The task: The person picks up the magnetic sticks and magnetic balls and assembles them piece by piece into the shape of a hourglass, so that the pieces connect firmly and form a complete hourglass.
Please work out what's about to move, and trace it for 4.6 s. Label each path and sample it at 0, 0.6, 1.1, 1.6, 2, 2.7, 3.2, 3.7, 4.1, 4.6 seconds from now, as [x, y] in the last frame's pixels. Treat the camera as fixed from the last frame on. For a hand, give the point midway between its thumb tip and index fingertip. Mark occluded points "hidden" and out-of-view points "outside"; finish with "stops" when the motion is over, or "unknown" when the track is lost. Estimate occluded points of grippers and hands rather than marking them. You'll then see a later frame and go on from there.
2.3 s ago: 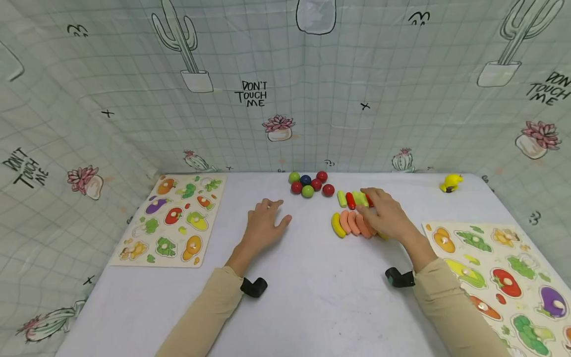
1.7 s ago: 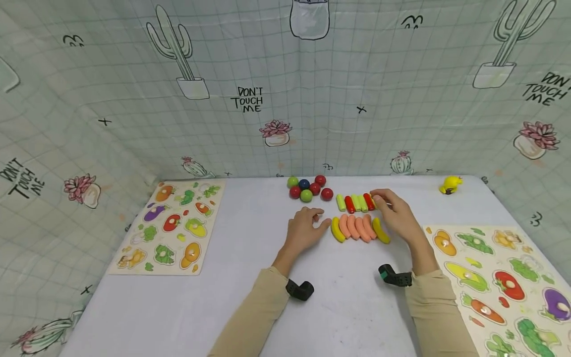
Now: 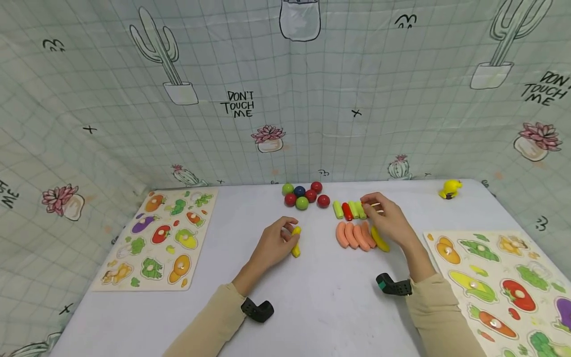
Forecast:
yellow curved magnetic stick: [295, 243] [275, 244] stops
red magnetic ball: [323, 201] [323, 201] [323, 201] [323, 201] [323, 201] [322, 201] [320, 204] [314, 211] [311, 215] [306, 219]
left hand: [300, 229] [281, 232] stops
right hand: [364, 202] [356, 206] [351, 206] [338, 197] [328, 194] [321, 200] [318, 203] [314, 208] [311, 213] [306, 216]

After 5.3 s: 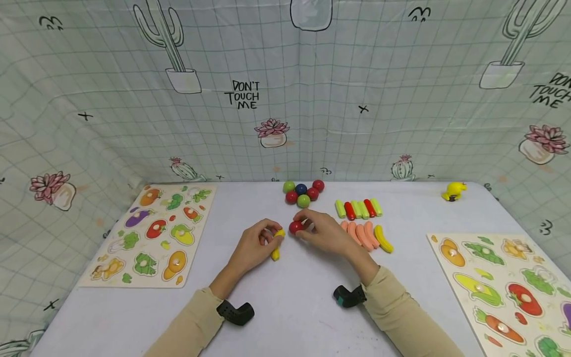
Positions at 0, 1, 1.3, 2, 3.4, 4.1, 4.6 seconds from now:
red magnetic ball: [295, 228] [291, 231] [291, 231] [289, 232] [284, 225] stops
right hand: [297, 226] [293, 230] [293, 229] [293, 231] [330, 216] [339, 221] [342, 225]

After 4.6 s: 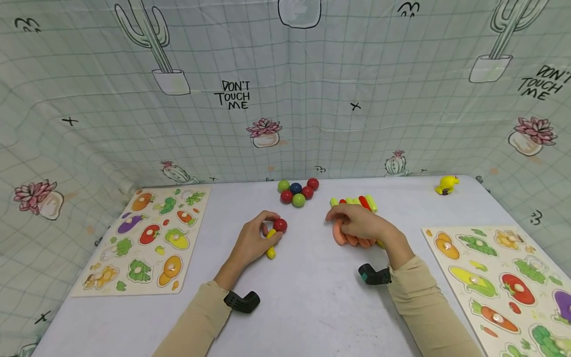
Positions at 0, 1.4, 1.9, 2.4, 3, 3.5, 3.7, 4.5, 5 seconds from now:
yellow curved magnetic stick: [270, 245] [271, 248] [274, 251] [276, 255] [279, 259] stops
pink curved magnetic stick: [337, 233] [319, 228] [311, 226] [308, 226] [303, 228] [300, 230] stops
left hand: [283, 225] [284, 225] [285, 227] [287, 229] [289, 232] stops
right hand: [337, 223] [321, 228] [315, 226] [313, 227] [308, 229] [305, 231] stops

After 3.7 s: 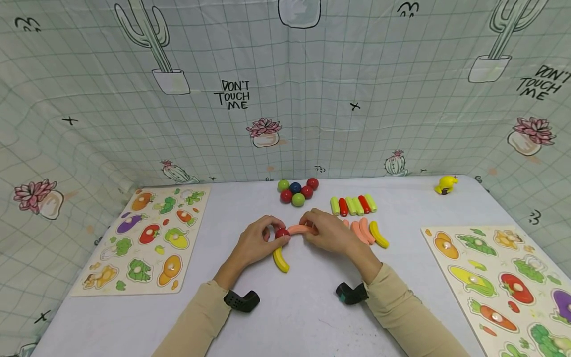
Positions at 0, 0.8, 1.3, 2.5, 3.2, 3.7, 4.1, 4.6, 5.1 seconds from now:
right hand: [304, 230] [302, 232] [302, 231] [301, 219] [303, 197] [298, 201] [298, 203] stops

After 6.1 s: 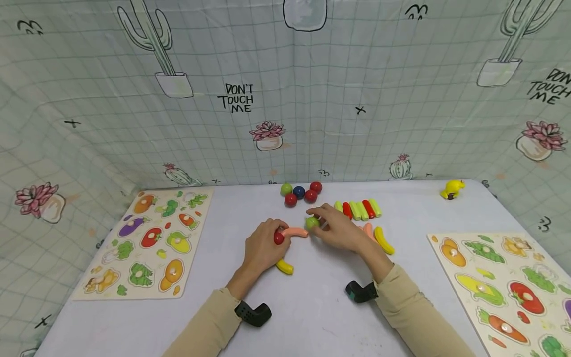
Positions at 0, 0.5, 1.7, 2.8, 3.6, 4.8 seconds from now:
pink curved magnetic stick: hidden hidden hidden [352, 242] [346, 238] [333, 234]
right hand: [311, 221] [312, 224] [317, 226] [345, 230] [345, 236] [331, 235]

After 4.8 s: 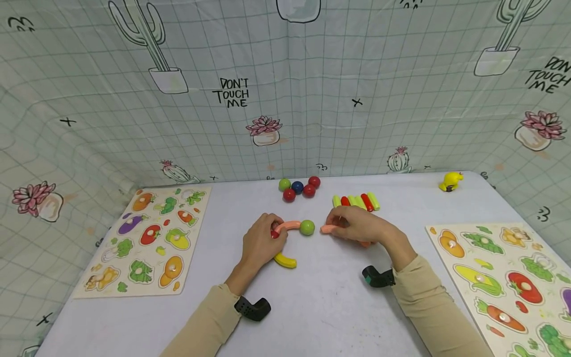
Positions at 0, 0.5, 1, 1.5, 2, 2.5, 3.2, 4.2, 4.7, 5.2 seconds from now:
pink curved magnetic stick: [331, 229] [328, 228] [324, 231] [321, 237] [315, 239] stops
right hand: [330, 229] [327, 228] [322, 229] [318, 230] [313, 229] [312, 229] [312, 229] [313, 227] [315, 214] [315, 203]

